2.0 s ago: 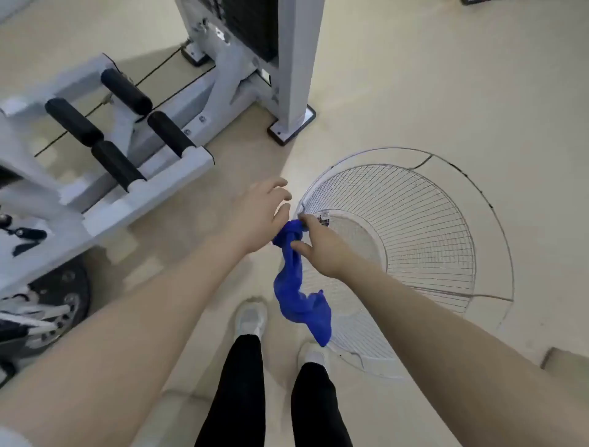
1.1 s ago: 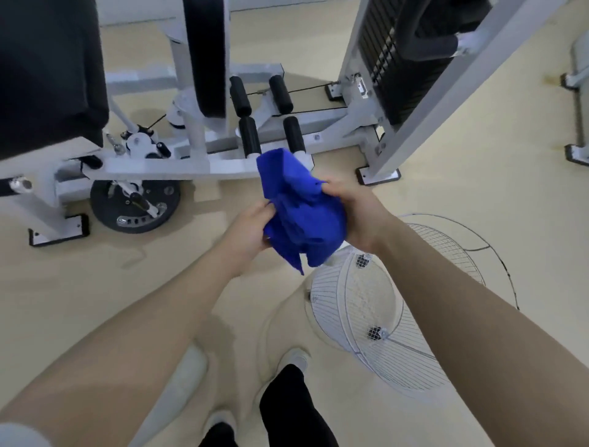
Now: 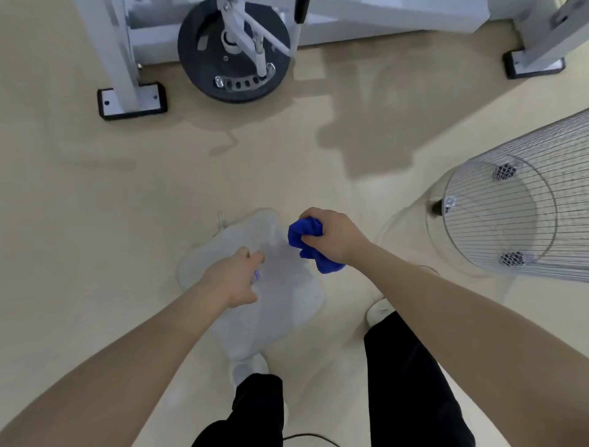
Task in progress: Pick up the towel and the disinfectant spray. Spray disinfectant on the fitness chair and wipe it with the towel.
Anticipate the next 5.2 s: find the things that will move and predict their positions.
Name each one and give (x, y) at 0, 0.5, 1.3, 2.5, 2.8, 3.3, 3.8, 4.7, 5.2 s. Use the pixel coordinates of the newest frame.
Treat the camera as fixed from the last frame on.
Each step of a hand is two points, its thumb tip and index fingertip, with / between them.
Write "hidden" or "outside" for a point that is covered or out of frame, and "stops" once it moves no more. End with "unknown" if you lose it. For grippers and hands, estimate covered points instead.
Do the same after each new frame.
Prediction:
blue towel: (311, 245) (343, 244) outside outside outside outside outside outside outside
small clear spray bottle: (250, 276) (304, 225) hidden hidden hidden hidden hidden hidden hidden
left hand: (254, 292)/(258, 260) (307, 208)/(302, 187) outside unknown
right hand: (307, 235)/(298, 226) (327, 224)/(312, 206) outside unknown

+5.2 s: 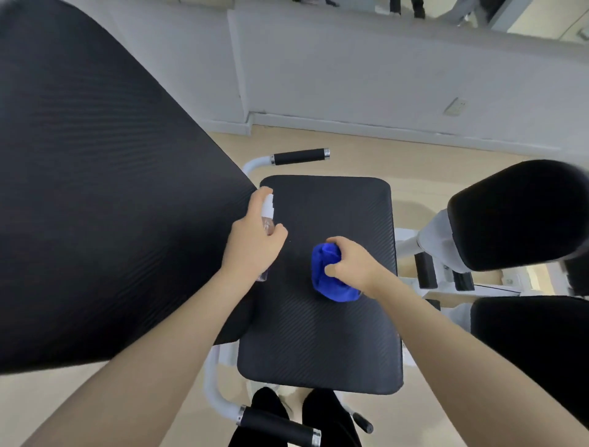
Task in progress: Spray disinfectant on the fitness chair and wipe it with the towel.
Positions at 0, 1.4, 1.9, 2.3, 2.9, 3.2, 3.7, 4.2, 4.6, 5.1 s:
blue towel: (329, 275) (297, 265) (285, 264) (284, 255) (132, 337) (120, 197) (74, 200) (282, 225) (313, 236) (322, 228)
small clear spray bottle: (266, 237) (171, 286) (177, 284) (200, 305) (58, 331) outside outside (212, 322) (241, 291) (228, 238)
left hand: (276, 223)/(274, 189) (164, 295)/(154, 234) (160, 296)/(173, 244) (175, 316)/(194, 274) (68, 316)/(21, 292) (3, 339)/outside outside (185, 347)/(219, 287) (236, 297)/(243, 239) (230, 244)/(231, 199)
right hand: (327, 267)/(323, 249) (286, 228)/(285, 217) (274, 223)/(274, 216) (280, 213)/(283, 206) (104, 315)/(68, 291) (95, 136)/(72, 111) (24, 138)/outside (264, 206)/(247, 195) (295, 205)/(282, 193) (309, 196)/(297, 182)

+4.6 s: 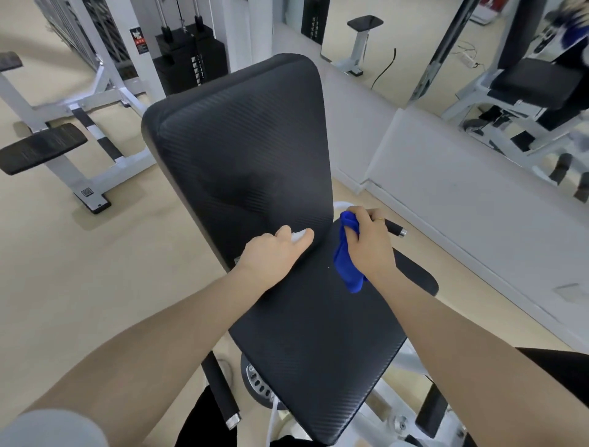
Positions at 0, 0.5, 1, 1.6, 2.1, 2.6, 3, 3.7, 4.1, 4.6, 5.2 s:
blue towel: (347, 253) (357, 258) (270, 197) (222, 146) (214, 131) (258, 128) (307, 136) (308, 192) (314, 189) (318, 181) (288, 194)
small clear spray bottle: (281, 245) (296, 215) (231, 192) (167, 154) (158, 139) (172, 138) (185, 122) (262, 166) (276, 187) (270, 218) (244, 224)
left hand: (276, 245)/(305, 218) (295, 219)/(315, 196) (238, 191)/(231, 163) (176, 151)/(173, 110) (164, 137)/(162, 92) (166, 142)/(177, 100) (174, 130)/(184, 89) (263, 161)/(266, 138) (277, 188)/(280, 170) (273, 224)/(275, 202) (250, 223)/(252, 205)
right hand: (350, 224)/(347, 213) (363, 229)/(362, 216) (274, 180)/(279, 162) (222, 143)/(217, 123) (214, 128)/(207, 110) (260, 114)/(258, 96) (319, 97)/(318, 83) (329, 160)/(327, 161) (332, 160)/(334, 155) (329, 164)/(326, 152) (297, 182)/(293, 171)

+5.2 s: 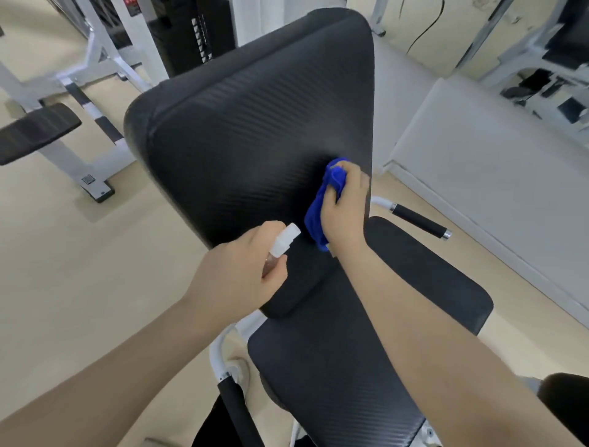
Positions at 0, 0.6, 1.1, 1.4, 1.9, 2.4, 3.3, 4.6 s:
blue towel: (322, 205) (281, 206) (221, 157) (247, 226) (243, 259) (261, 276) (286, 301) (339, 242)
small clear spray bottle: (272, 256) (192, 221) (161, 223) (179, 240) (170, 252) (196, 299) (230, 323) (294, 317)
left hand: (280, 255)/(282, 230) (198, 217)/(199, 194) (178, 218)/(168, 199) (190, 234)/(183, 201) (178, 245)/(187, 196) (199, 291)/(208, 242) (232, 319)/(235, 273) (302, 314)/(307, 287)
right hand: (335, 190)/(329, 175) (293, 192)/(289, 167) (230, 133)/(215, 109) (261, 199)/(262, 181) (256, 238)/(258, 229) (271, 264)/(269, 255) (303, 278)/(305, 271) (339, 252)/(346, 225)

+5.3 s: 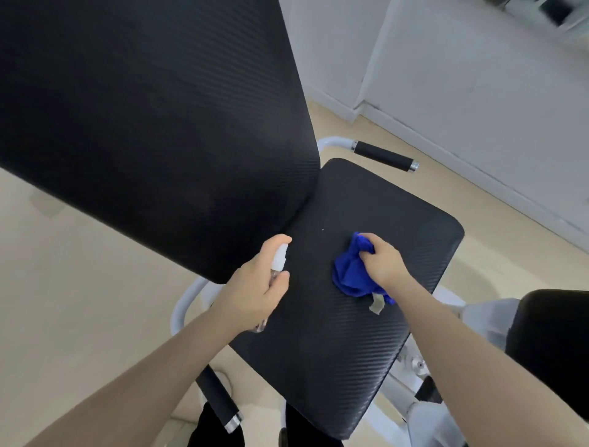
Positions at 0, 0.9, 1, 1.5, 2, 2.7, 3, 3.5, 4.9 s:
blue towel: (355, 271) (380, 325) (380, 323) (328, 286) (362, 247) (289, 280) (329, 299) (295, 314) (319, 379)
small clear spray bottle: (271, 281) (317, 282) (316, 279) (258, 274) (242, 298) (215, 304) (214, 304) (202, 313) (224, 309)
left hand: (285, 271)/(294, 236) (322, 276)/(329, 256) (320, 275)/(328, 252) (265, 272)/(258, 245) (247, 295)/(248, 274) (224, 306)/(239, 280) (222, 308)/(236, 281) (206, 315)/(221, 299) (229, 310)/(232, 296)
right hand: (366, 250)/(354, 235) (396, 301)/(383, 282) (398, 298)/(385, 280) (322, 297)/(325, 272) (339, 242)/(345, 229) (279, 272)/(283, 247) (319, 288)/(328, 272) (277, 320)/(276, 305) (290, 378)/(295, 355)

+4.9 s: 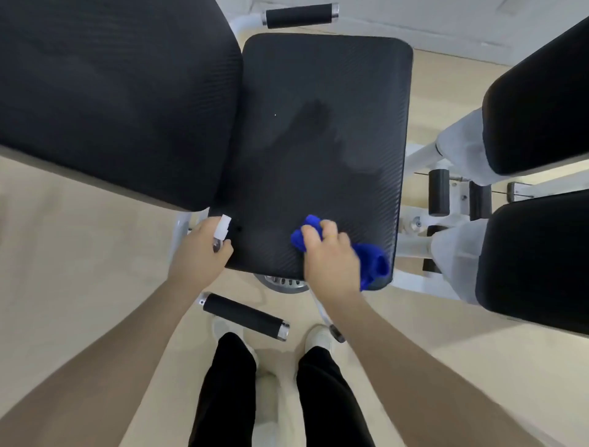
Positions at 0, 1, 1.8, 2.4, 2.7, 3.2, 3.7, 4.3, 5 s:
blue towel: (342, 253) (285, 202) (259, 256) (290, 242) (394, 235) (354, 207) (381, 157) (318, 143) (311, 81)
small clear spray bottle: (217, 241) (178, 249) (184, 255) (219, 244) (225, 233) (237, 192) (294, 97) (243, 94) (243, 96)
left hand: (223, 239)/(219, 226) (190, 247)/(196, 233) (194, 254)/(197, 239) (227, 243)/(234, 222) (236, 232)/(243, 200) (255, 181)/(258, 153) (301, 83)/(301, 70) (254, 80)/(239, 43) (251, 84)/(232, 71)
right hand: (316, 268)/(310, 245) (261, 195)/(255, 178) (243, 253)/(228, 232) (272, 242)/(260, 224) (397, 214)/(395, 198) (363, 177)/(360, 159) (393, 119)/(390, 100) (316, 161)/(298, 128) (296, 89)/(288, 81)

